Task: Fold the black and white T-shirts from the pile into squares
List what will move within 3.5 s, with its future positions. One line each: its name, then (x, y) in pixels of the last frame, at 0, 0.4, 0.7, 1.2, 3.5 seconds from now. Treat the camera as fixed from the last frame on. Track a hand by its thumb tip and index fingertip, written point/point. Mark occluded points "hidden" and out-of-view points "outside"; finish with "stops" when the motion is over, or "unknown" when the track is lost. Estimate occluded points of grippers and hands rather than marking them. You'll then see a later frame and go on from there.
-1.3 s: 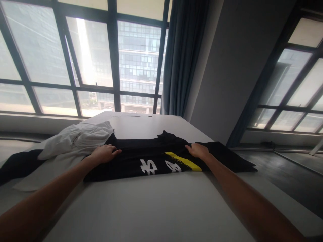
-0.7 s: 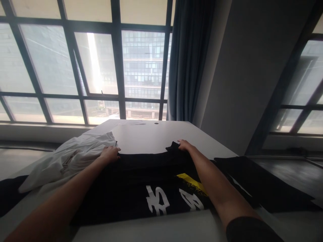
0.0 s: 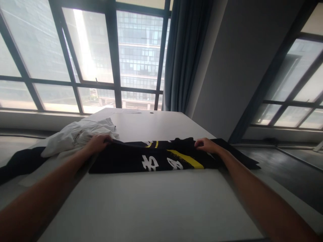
left hand: (109, 143)/(112, 141) (107, 150)/(110, 149) (106, 149)/(109, 149) (108, 151)/(108, 151) (107, 168)/(108, 156)
right hand: (196, 147)/(194, 146) (191, 152)/(187, 145) (199, 141)/(195, 141) (197, 150)/(205, 157) (210, 162)/(207, 157)

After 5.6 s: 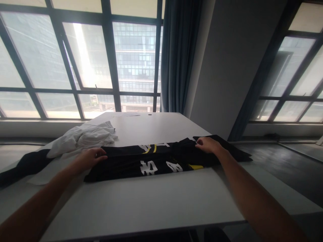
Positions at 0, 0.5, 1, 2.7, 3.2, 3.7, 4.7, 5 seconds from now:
black T-shirt with white and yellow print: (151, 160) (149, 161) (149, 162) (144, 153) (144, 153) (161, 155) (166, 163) (159, 155)
left hand: (107, 158)/(104, 157) (108, 157)/(106, 157) (105, 153)/(104, 154) (115, 156)/(119, 155) (114, 160)/(121, 157) (144, 180)/(151, 175) (152, 130)/(152, 127) (145, 120)/(145, 117)
right hand: (196, 148)/(197, 145) (186, 148)/(186, 144) (191, 149)/(189, 146) (166, 131)/(165, 128) (165, 133)/(170, 134) (164, 132)/(165, 131) (165, 133)/(164, 128) (159, 123)/(160, 118)

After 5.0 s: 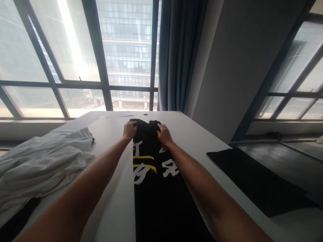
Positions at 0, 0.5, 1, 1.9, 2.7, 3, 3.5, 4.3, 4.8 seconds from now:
black T-shirt with white and yellow print: (157, 182) (157, 184) (149, 174) (143, 194) (144, 194) (142, 200) (138, 203) (140, 196) (143, 205)
left hand: (136, 126)/(137, 121) (151, 155)/(146, 147) (144, 147)/(143, 141) outside outside outside outside/(131, 232) outside outside
right hand: (157, 131)/(158, 123) (148, 149)/(151, 143) (145, 141)/(149, 137) outside/(164, 214) outside/(173, 225) (155, 232)/(144, 208) (139, 209)/(135, 205) (155, 237)/(153, 232) outside/(178, 224)

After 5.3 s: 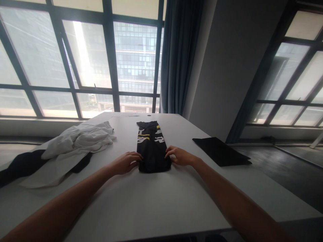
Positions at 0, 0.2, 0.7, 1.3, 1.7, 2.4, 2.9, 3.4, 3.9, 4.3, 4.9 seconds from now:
black T-shirt with white and yellow print: (152, 147) (152, 147) (153, 154) (151, 152) stops
right hand: (171, 160)/(164, 158) (168, 157)/(162, 155) (167, 147)/(163, 150) (162, 152)/(159, 145) (166, 153)/(162, 147) (164, 153)/(162, 145) (159, 151)/(157, 144) (156, 153)/(157, 146) (161, 151)/(161, 145) (173, 160)/(164, 153) (169, 137)/(166, 140)

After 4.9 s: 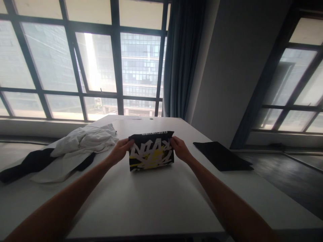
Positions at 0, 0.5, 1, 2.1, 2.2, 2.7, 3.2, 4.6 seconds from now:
black T-shirt with white and yellow print: (151, 152) (148, 150) (148, 153) (146, 150) (147, 149) (161, 139) (174, 135) (212, 147)
left hand: (135, 141)/(137, 146) (135, 133)/(135, 138) (141, 145)/(141, 141) (137, 147)/(136, 143) (136, 147)/(136, 143) (127, 146)/(128, 144) stops
right hand: (168, 140)/(165, 143) (156, 139)/(156, 137) (154, 144)/(153, 140) (134, 162)/(135, 152) (135, 163)/(135, 152) (151, 145)/(153, 140) (171, 143)/(173, 138) (212, 140)/(214, 141)

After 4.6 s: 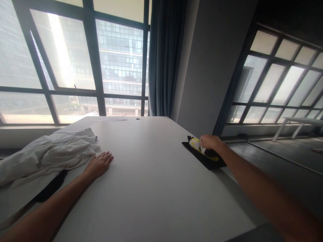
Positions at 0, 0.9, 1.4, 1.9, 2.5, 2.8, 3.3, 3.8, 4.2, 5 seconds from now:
black T-shirt with white and yellow print: (202, 148) (211, 151) (210, 151) (206, 150) stops
white T-shirt: (51, 153) (51, 153) (51, 153) (51, 153) (53, 157) (86, 170) (109, 170) (124, 158) (131, 163) (133, 162)
left hand: (111, 158)/(113, 155) (111, 158)/(112, 155) (111, 158)/(112, 155) (99, 153)/(98, 147) (99, 152)/(101, 150) (135, 173)/(138, 165) (109, 174)/(109, 164) (104, 161)/(108, 158) (109, 176)/(113, 161) unknown
right hand: (201, 140)/(202, 141) (190, 151)/(192, 149) (184, 149)/(186, 143) (179, 146)/(182, 140) (159, 154)/(159, 149) (145, 166)/(139, 159) (151, 161)/(148, 161) (163, 154)/(163, 150) (169, 149)/(168, 148) (161, 147)/(162, 150)

